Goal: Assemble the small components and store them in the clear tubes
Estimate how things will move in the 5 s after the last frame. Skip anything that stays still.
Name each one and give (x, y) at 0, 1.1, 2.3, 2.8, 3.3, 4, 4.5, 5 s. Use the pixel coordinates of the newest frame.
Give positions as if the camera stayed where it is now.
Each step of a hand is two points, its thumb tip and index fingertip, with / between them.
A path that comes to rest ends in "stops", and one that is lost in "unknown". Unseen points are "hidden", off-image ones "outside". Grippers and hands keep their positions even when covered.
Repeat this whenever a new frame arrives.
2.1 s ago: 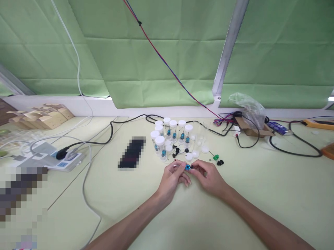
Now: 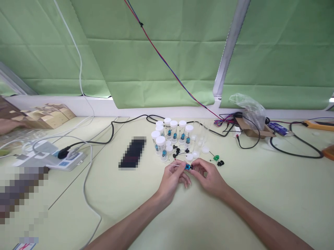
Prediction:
right hand: (191, 170)/(191, 169) (191, 169)/(190, 169) (192, 169)/(193, 175) (191, 170)/(190, 166) (192, 168)/(192, 174) (191, 169)/(190, 168) (194, 166)/(195, 177) (191, 170)/(190, 168)

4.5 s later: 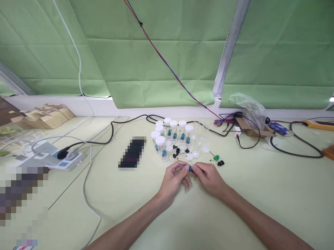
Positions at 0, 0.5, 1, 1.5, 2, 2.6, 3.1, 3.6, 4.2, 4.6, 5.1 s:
blue component with thin wire stem: (190, 169) (189, 167) (190, 168) (189, 168) (189, 167) (190, 168) (190, 169) (186, 164) (183, 165) (185, 167) (184, 168)
right hand: (194, 166)/(195, 178) (191, 170)/(190, 168) (193, 166)/(195, 178) (191, 171)/(190, 172) (190, 170)/(191, 170) (191, 171)/(190, 172) (191, 171)/(190, 174) (191, 169)/(189, 169) (202, 157)/(200, 161) (205, 154)/(203, 159) (200, 158)/(198, 157)

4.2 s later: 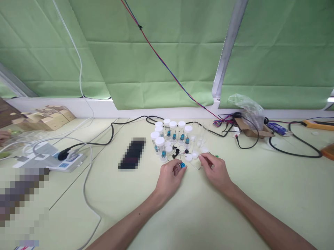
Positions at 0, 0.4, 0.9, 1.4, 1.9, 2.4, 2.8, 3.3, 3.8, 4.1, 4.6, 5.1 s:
blue component with thin wire stem: (182, 165) (184, 167) (184, 168) (187, 171) (189, 169) (190, 170) (189, 169) (189, 170) (184, 183) (182, 186) (183, 186) (188, 176)
clear plastic tube: (196, 149) (196, 149) (196, 149) (196, 149) (196, 149) (196, 149) (196, 149) (195, 150) (188, 161) (184, 167) (181, 168) (179, 165)
left hand: (187, 167)/(186, 168) (187, 170)/(187, 172) (185, 171)/(186, 170) (188, 172)/(192, 172) (187, 172)/(191, 169) (188, 173)/(191, 169) (188, 173)/(190, 170) (192, 171)/(190, 166) (185, 165)/(186, 156) (186, 166)/(188, 159) (187, 167)/(189, 159) (183, 163)/(182, 157)
right hand: (201, 157)/(199, 161) (204, 154)/(203, 159) (200, 159)/(197, 157) (195, 165)/(192, 165) (198, 162)/(193, 162) (197, 160)/(193, 160) (196, 158)/(192, 158) (197, 161)/(193, 161) (192, 172)/(185, 175) (191, 174)/(183, 178) (191, 174)/(184, 177) (198, 166)/(192, 167)

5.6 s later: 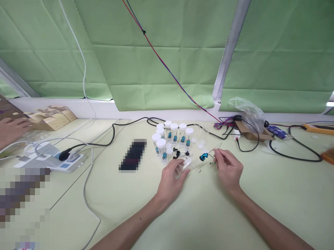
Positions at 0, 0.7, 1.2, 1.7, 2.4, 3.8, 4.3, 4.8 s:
blue component with thin wire stem: (204, 156) (205, 163) (206, 164) (197, 166) (190, 168) (192, 170) stops
clear plastic tube: (184, 166) (190, 169) (192, 173) (188, 173) (188, 170) (190, 172) stops
left hand: (188, 169)/(186, 162) (190, 172)/(189, 165) (195, 177)/(193, 169) (193, 175)/(192, 167) (191, 172)/(190, 166) (193, 176)/(192, 171) stops
right hand: (216, 152)/(213, 155) (213, 156)/(210, 160) (216, 156)/(213, 157) (210, 158)/(207, 160) (203, 160)/(202, 165) (202, 161)/(202, 163) (202, 161)/(201, 162) (201, 162)/(201, 160)

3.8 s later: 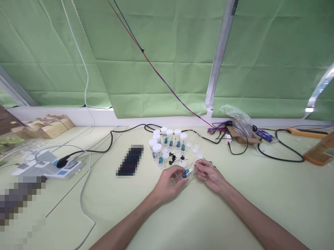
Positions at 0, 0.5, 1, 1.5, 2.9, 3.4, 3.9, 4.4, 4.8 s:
blue component with thin wire stem: (186, 173) (186, 173) (185, 174) (185, 173) (180, 178) (179, 180) (178, 182) stops
left hand: (187, 179)/(187, 174) (188, 179)/(187, 173) (187, 178)/(186, 173) (187, 178)/(186, 173) (187, 178)/(186, 174) (186, 181)/(186, 178) (187, 181)/(186, 180) stops
right hand: (196, 164)/(196, 166) (196, 164)/(195, 165) (194, 165)/(195, 163) (197, 160)/(195, 158) (195, 165)/(193, 165) (193, 169)/(193, 170) (193, 170)/(191, 171) (193, 171)/(192, 173) (192, 171)/(193, 173)

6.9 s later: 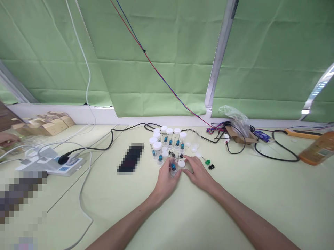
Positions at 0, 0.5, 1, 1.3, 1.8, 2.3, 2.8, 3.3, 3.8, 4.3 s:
clear plastic tube: (173, 165) (174, 166) (174, 166) (175, 166) (180, 166) (181, 167) (182, 167) (181, 166) (170, 161) (171, 162)
left hand: (180, 169)/(178, 166) (180, 169)/(178, 166) (179, 169)/(179, 166) (178, 170)/(179, 164) (175, 173)/(180, 165) (175, 173)/(181, 166) (176, 175)/(182, 167) (177, 174)/(182, 166) (174, 166)/(175, 163) (176, 168)/(176, 164)
right hand: (185, 169)/(183, 157) (188, 169)/(189, 170) (189, 167)/(189, 171) (191, 163)/(191, 167) (196, 160)/(193, 162) (196, 161)/(190, 160) (195, 163)/(190, 160) (197, 162)/(191, 159) (188, 166)/(185, 159) (184, 168)/(181, 157)

